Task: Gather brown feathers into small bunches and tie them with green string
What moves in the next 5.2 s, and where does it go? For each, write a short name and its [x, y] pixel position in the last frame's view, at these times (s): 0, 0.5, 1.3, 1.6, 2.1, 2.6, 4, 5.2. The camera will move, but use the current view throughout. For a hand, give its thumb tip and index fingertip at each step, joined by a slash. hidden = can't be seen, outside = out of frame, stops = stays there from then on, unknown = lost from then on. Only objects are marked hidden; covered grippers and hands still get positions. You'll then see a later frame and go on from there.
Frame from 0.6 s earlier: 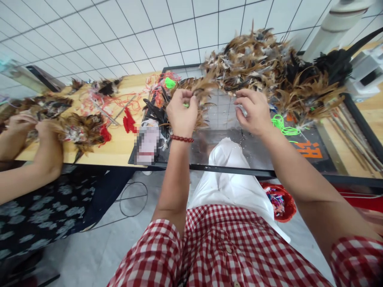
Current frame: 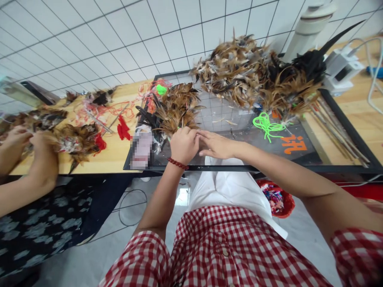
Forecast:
left hand: [196, 135]/[195, 135] [228, 124]/[231, 122] [215, 108]/[222, 104] [213, 109]/[218, 104] [211, 107]/[216, 100] [210, 105]/[214, 99] [213, 108]/[219, 101] [210, 104]/[215, 97]
right hand: [198, 154]/[195, 134] [237, 106]/[235, 103] [230, 96]/[241, 81] [228, 105]/[228, 98] [239, 103]/[242, 101] [235, 129]/[234, 125] [255, 115]/[259, 114] [244, 113]/[248, 110]

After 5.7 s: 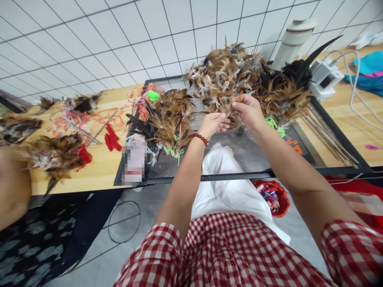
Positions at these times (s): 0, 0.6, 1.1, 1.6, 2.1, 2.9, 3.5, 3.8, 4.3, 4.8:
small untied bunch of brown feathers: [228, 110] [231, 106] [228, 108] [202, 105] [212, 105] [224, 106] [231, 108] [229, 107] [231, 106] [216, 103]
left hand: [228, 113]/[228, 119] [229, 116]/[230, 118] [226, 113]/[226, 116] [210, 106]/[211, 109] [214, 106]/[214, 109] [225, 111]/[225, 114] [225, 120]/[227, 124] [224, 118]/[224, 125] [223, 120]/[226, 125] [218, 114]/[221, 114]
right hand: [230, 103]/[236, 103] [228, 103]/[232, 109] [236, 97]/[238, 102] [232, 120]/[230, 121] [225, 115]/[226, 117] [226, 108]/[233, 110] [235, 97]/[242, 105] [227, 101]/[229, 99] [233, 103]/[233, 102] [235, 106]/[227, 101]

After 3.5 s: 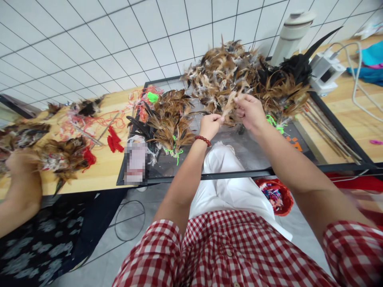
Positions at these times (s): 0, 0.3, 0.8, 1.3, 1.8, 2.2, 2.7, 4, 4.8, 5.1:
small untied bunch of brown feathers: [229, 106] [226, 106] [228, 105] [214, 102] [216, 106] [219, 105] [217, 103] [213, 96] [225, 105] [210, 98]
left hand: [223, 119]/[225, 122] [222, 117]/[222, 123] [221, 118]/[224, 123] [216, 113]/[219, 113] [220, 114]/[221, 114] [222, 117]/[223, 119] [220, 114]/[223, 115] [212, 110]/[215, 109] [222, 115]/[225, 118] [214, 110]/[216, 114]
right hand: [231, 95]/[239, 103] [223, 99]/[226, 98] [230, 101]/[230, 101] [232, 104]/[224, 100] [227, 114]/[216, 103] [230, 112]/[219, 99] [228, 105]/[228, 108] [222, 116]/[221, 104] [226, 112]/[224, 114] [226, 118]/[221, 111]

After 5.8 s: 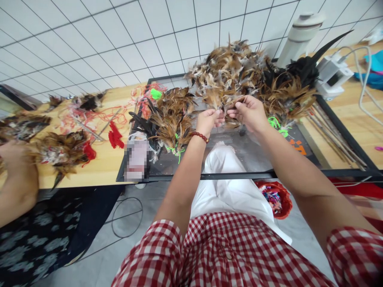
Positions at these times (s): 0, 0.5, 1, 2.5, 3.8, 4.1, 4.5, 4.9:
small untied bunch of brown feathers: [215, 100] [219, 100] [219, 102] [215, 99] [200, 100] [195, 98] [216, 99] [214, 98]
left hand: [221, 110]/[222, 113] [226, 114]/[229, 116] [227, 110]/[228, 112] [225, 108]/[223, 112] [209, 104]/[212, 106] [206, 102]/[208, 105] [225, 109]/[226, 111] [222, 108]/[223, 109]
right hand: [231, 99]/[236, 103] [233, 100]/[235, 95] [223, 119]/[228, 88] [224, 97]/[228, 99] [230, 109]/[234, 103] [228, 104]/[236, 106] [221, 106]/[231, 110] [221, 110]/[230, 110]

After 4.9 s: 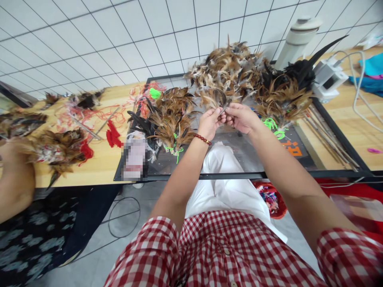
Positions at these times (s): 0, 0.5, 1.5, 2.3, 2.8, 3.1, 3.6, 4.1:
small untied bunch of brown feathers: [213, 99] [209, 98] [211, 99] [219, 98] [214, 98] [215, 97] [221, 98] [219, 98]
left hand: [220, 108]/[222, 110] [219, 107]/[221, 109] [220, 107]/[220, 109] [229, 111]/[225, 116] [223, 107]/[222, 111] [224, 107]/[222, 110] [226, 111]/[227, 114] [227, 109]/[226, 114]
right hand: [220, 110]/[228, 111] [223, 105]/[230, 106] [225, 101]/[235, 108] [224, 108]/[226, 109] [222, 114]/[219, 111] [224, 112]/[222, 111] [226, 104]/[229, 105] [227, 100]/[230, 103]

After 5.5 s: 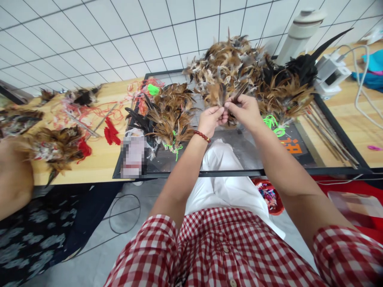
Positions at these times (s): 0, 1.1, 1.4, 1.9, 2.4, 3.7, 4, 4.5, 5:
left hand: [226, 107]/[225, 111] [229, 107]/[227, 111] [230, 109]/[228, 114] [222, 105]/[224, 107] [232, 114]/[231, 118] [228, 105]/[224, 111] [223, 105]/[222, 110] [225, 105]/[225, 110] [228, 108]/[227, 112]
right hand: [226, 105]/[226, 104] [224, 104]/[229, 108] [225, 102]/[228, 104] [218, 111]/[224, 92] [221, 110]/[230, 112] [220, 109]/[219, 103] [224, 104]/[221, 96] [226, 101]/[231, 104] [221, 107]/[226, 107]

